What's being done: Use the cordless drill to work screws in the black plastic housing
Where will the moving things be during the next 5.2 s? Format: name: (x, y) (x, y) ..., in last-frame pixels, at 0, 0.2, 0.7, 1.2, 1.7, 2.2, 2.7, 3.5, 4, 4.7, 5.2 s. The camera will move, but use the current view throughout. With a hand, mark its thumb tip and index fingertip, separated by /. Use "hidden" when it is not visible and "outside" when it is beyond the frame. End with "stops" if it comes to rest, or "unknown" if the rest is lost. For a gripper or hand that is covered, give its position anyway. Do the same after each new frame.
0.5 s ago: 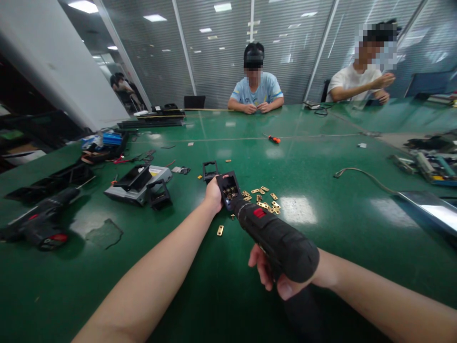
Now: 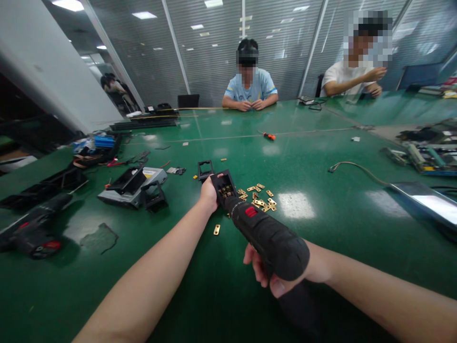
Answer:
black cordless drill with red switch: (273, 238) (272, 239) (263, 240) (258, 241) stops
right hand: (277, 316)/(250, 269) (277, 317)/(251, 269) (275, 318)/(251, 268) (275, 318)/(260, 275) (273, 316)/(259, 277) (272, 313)/(260, 277) (273, 316)/(257, 276) (273, 320)/(259, 276) (271, 317)/(251, 270) stops

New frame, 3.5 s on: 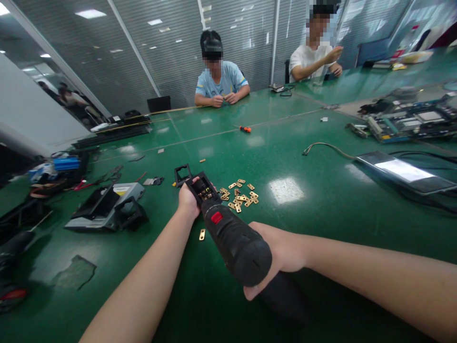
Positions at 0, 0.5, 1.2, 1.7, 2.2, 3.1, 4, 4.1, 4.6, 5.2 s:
right hand: (256, 321)/(242, 278) (254, 318)/(233, 273) (256, 321)/(234, 273) (256, 323)/(233, 274) (254, 319)/(235, 277) (256, 322)/(235, 275) (256, 329)/(244, 281) (257, 328)/(246, 280) (255, 325)/(241, 280) (254, 327)/(242, 280)

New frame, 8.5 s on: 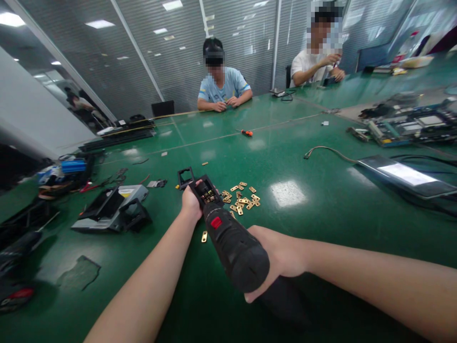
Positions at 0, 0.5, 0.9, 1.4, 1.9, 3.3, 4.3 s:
right hand: (255, 325)/(242, 282) (256, 327)/(239, 282) (257, 327)/(241, 282) (256, 328)/(240, 283) (258, 329)/(241, 283) (256, 325)/(237, 282) (259, 333)/(243, 282)

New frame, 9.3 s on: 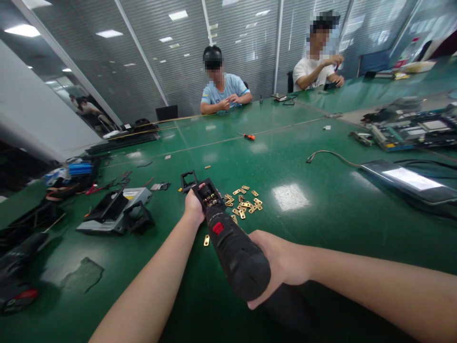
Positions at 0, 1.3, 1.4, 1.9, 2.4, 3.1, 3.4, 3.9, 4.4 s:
black cordless drill with red switch: (237, 254) (246, 246) (249, 242) (249, 242) (248, 243) (248, 242) (248, 242) (247, 243) (251, 239)
right hand: (260, 338)/(237, 288) (234, 289)/(228, 219) (234, 284)/(226, 226) (239, 273)/(229, 227) (240, 280)/(227, 226) (240, 277)/(226, 232) (238, 273)/(224, 231) (236, 279)/(234, 256) (238, 277)/(240, 264)

